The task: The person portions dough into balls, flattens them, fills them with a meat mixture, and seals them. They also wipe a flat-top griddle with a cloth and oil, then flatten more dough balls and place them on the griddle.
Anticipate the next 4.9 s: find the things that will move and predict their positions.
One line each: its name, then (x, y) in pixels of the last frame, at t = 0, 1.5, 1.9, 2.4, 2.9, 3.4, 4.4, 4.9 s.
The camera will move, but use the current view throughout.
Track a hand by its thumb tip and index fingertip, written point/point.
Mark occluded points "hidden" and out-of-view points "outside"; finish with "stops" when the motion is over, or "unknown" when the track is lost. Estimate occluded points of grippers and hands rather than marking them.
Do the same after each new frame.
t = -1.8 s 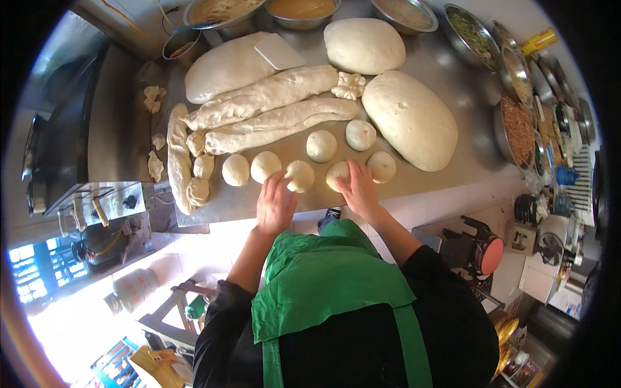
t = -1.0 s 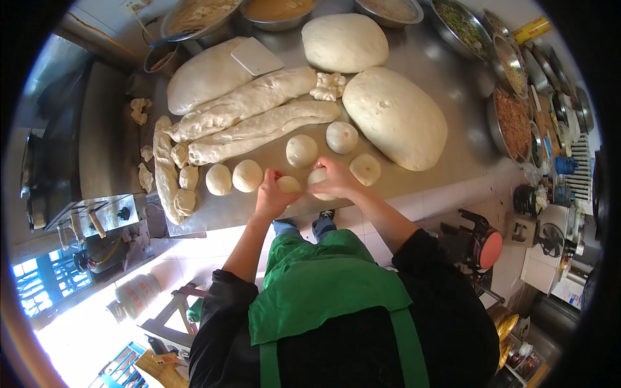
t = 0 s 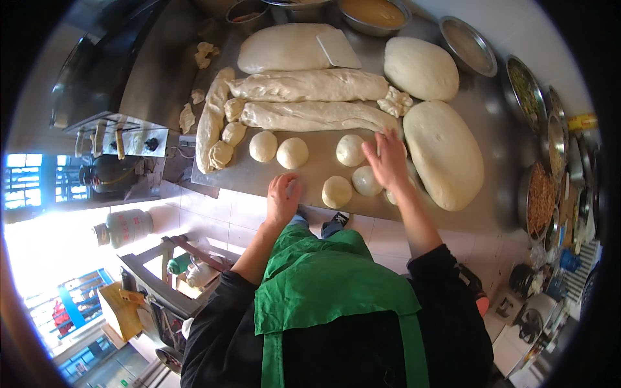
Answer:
dough ball: (263, 146) (285, 147) (273, 151) (257, 156) (242, 161) (259, 178) (268, 159) (268, 160)
dough ball: (292, 153) (322, 162) (322, 155) stops
left hand: (297, 185)/(295, 177) (299, 156)/(291, 136) (265, 144)/(280, 145) (251, 147)/(256, 146) (254, 145)/(266, 150) (266, 173)/(270, 154) (288, 198)/(292, 162) (288, 184)/(274, 153)
right hand: (361, 147)/(377, 133) (306, 140)/(310, 133) (256, 156)/(261, 139) (237, 181)/(238, 157) (241, 190)/(242, 164) (280, 194)/(289, 176) (240, 174)/(243, 140) (268, 206)/(267, 171)

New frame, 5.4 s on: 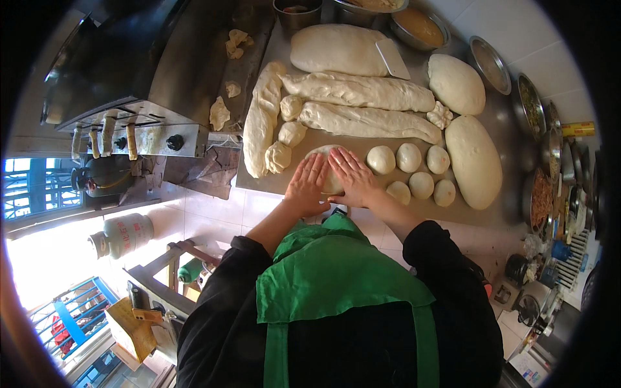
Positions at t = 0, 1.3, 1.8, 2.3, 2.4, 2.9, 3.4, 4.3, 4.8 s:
dough ball: (328, 169) (329, 170) (332, 171) (334, 180) (336, 179) (271, 85) (91, 43) (98, 57) (98, 57)
left hand: (330, 202)/(326, 161) (324, 210)/(326, 169) (319, 187)/(315, 164) (322, 164)/(319, 155) (334, 169)/(328, 166) (240, 137)/(247, 131) (138, 171)/(149, 167) (229, 157)/(244, 158) (378, 159)/(367, 146)
right hand: (331, 200)/(332, 156) (334, 196)/(336, 159) (339, 222)/(336, 184) (339, 159)/(330, 155) (350, 162)/(346, 152) (312, 49)/(259, 63) (86, 25)/(92, 34) (367, 94)/(358, 104) (390, 171)/(390, 170)

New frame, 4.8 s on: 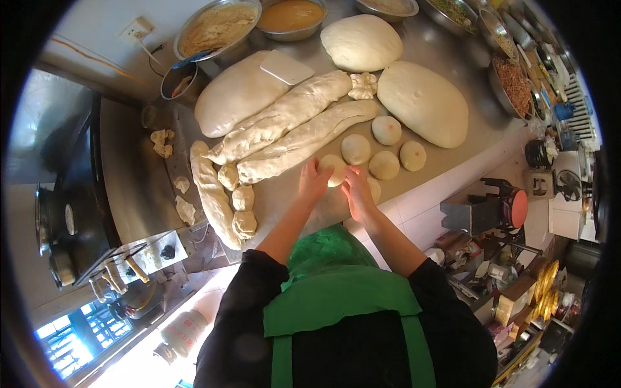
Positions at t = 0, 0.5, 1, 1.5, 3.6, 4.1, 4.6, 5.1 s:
dough ball: (332, 170) (319, 193) (292, 218) (295, 207) (303, 202) stops
left hand: (330, 168)/(317, 160) (296, 180)/(307, 175) (311, 215)/(309, 201) (320, 223)/(317, 196) (298, 258)/(299, 219) (299, 239)/(293, 197) (289, 241)/(290, 200) (289, 252)/(295, 211)
right hand: (347, 172)/(349, 168) (329, 172)/(308, 174) (319, 186)/(317, 177) (272, 231)/(257, 204) (326, 251)/(305, 215) (313, 231)/(298, 193) (320, 226)/(305, 191) (327, 244)/(310, 208)

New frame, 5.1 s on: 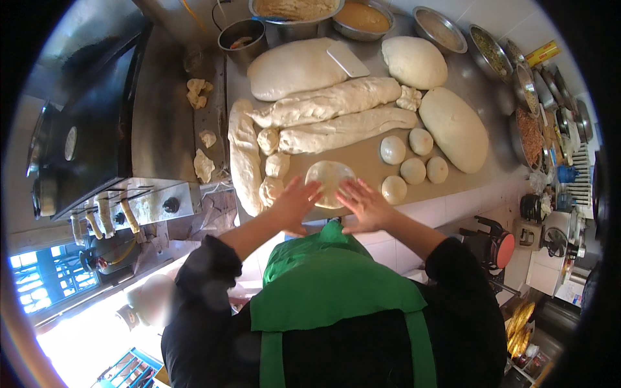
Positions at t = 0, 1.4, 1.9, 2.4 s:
dough ball: (330, 184) (302, 157) (79, 111) (66, 117)
left hand: (305, 232)/(322, 192) (332, 177)/(312, 147) (74, 206)/(67, 194) (72, 147)/(68, 138)
right hand: (345, 231)/(338, 193) (342, 132)/(300, 141) (75, 73)/(74, 96) (63, 78)/(75, 77)

